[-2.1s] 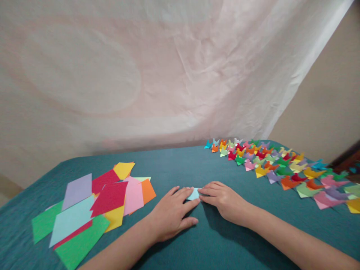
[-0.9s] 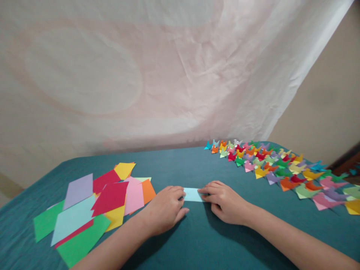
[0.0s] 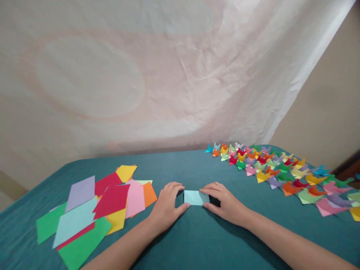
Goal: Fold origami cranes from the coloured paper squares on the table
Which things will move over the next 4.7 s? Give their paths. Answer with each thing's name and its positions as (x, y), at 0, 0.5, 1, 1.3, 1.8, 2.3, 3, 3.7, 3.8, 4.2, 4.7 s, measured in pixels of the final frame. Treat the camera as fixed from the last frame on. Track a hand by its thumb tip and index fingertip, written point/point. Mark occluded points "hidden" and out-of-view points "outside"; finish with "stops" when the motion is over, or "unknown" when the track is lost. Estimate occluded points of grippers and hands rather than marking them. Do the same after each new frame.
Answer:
light blue folded origami paper: (195, 198) (198, 200) (204, 183) (206, 182) (205, 183) (206, 188) stops
left hand: (187, 205)/(186, 190) (188, 200)/(190, 191) (202, 181)/(194, 171) (204, 186)/(196, 177) (202, 187)/(200, 180) (203, 184)/(203, 182) (203, 184)/(203, 182) (204, 185)/(204, 186) (203, 184)/(203, 185) (206, 189)/(205, 183) (207, 189)/(205, 185)
right hand: (206, 205)/(200, 193) (208, 200)/(200, 191) (209, 192)/(205, 185) (210, 188)/(215, 186) (210, 188)/(214, 189) (216, 183)/(216, 176) (214, 187)/(213, 179) (212, 190)/(209, 185) (212, 189)/(210, 185) (214, 187)/(211, 184) (213, 190)/(210, 188)

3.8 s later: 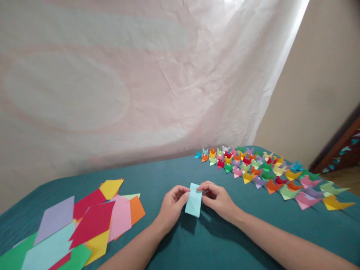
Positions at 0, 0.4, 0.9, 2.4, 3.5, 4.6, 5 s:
left hand: (191, 193)/(191, 194) (194, 198)/(194, 192) (195, 198)/(194, 193) (187, 190)/(193, 192) (196, 202)/(196, 197) (192, 193)/(192, 197) (191, 192)/(191, 196)

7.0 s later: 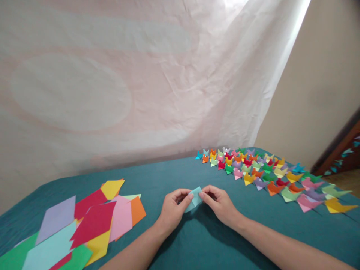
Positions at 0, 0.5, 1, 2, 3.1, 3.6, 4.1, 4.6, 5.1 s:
left hand: (194, 197)/(194, 196) (193, 197)/(193, 201) (191, 195)/(194, 193) (193, 198)/(197, 191) (196, 205)/(203, 197) (196, 205)/(202, 198) (196, 205)/(201, 200) (195, 203)/(197, 202) (195, 200)/(196, 203)
right hand: (201, 194)/(203, 200) (201, 197)/(203, 203) (205, 190)/(204, 195) (203, 193)/(201, 196) (200, 198)/(197, 201) (200, 200)/(198, 205) (200, 201)/(195, 204) (200, 201)/(199, 209) (201, 198)/(199, 204)

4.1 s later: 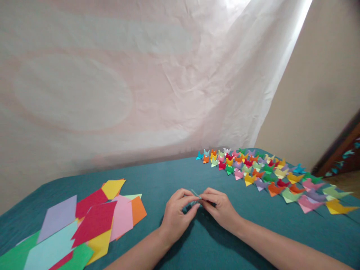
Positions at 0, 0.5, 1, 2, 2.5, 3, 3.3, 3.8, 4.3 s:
light blue folded origami paper: (197, 197) (198, 198) (197, 196) (198, 209) (193, 206) stops
left hand: (197, 205)/(202, 200) (196, 203)/(198, 202) (195, 200)/(197, 204) (195, 202)/(196, 196) (189, 200)/(194, 201) (189, 202)/(194, 201) (189, 202)/(193, 199) (187, 202)/(193, 198) (185, 206)/(192, 198)

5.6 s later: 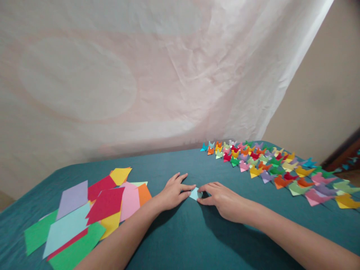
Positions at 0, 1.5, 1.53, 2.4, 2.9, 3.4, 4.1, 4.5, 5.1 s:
left hand: (190, 194)/(196, 187) (191, 196)/(196, 186) (191, 196)/(196, 186) (189, 193)/(196, 187) (191, 191)/(196, 187) (185, 195)/(198, 188) (195, 189)/(197, 191) (198, 193)/(198, 191) (196, 188)/(193, 198)
right hand: (213, 202)/(197, 204) (212, 192)/(196, 186) (212, 193)/(196, 186) (212, 190)/(202, 194) (201, 202)/(197, 194) (203, 198)/(198, 197) (206, 190)/(203, 194) (204, 189)/(206, 195) (204, 187)/(204, 196)

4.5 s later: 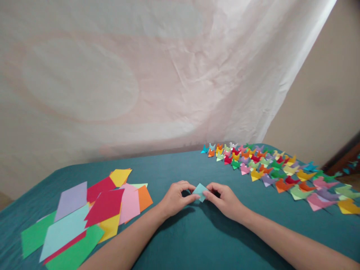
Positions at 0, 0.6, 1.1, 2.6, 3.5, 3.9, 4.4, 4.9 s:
light blue folded origami paper: (200, 192) (201, 194) (204, 201) (200, 193) (201, 193) (200, 194) (200, 195) (202, 200)
left hand: (199, 196)/(199, 194) (197, 191)/(194, 201) (200, 198)/(197, 205) (195, 195)/(196, 199) (197, 198)/(198, 194) (197, 197)/(198, 198) (194, 195)/(197, 199) (199, 212)/(201, 206)
right hand: (205, 192)/(207, 199) (205, 190)/(206, 199) (203, 194)/(205, 198) (205, 198)/(207, 202) (206, 198)/(207, 203) (206, 197)/(203, 195) (207, 196)/(206, 199) (207, 202)/(211, 207)

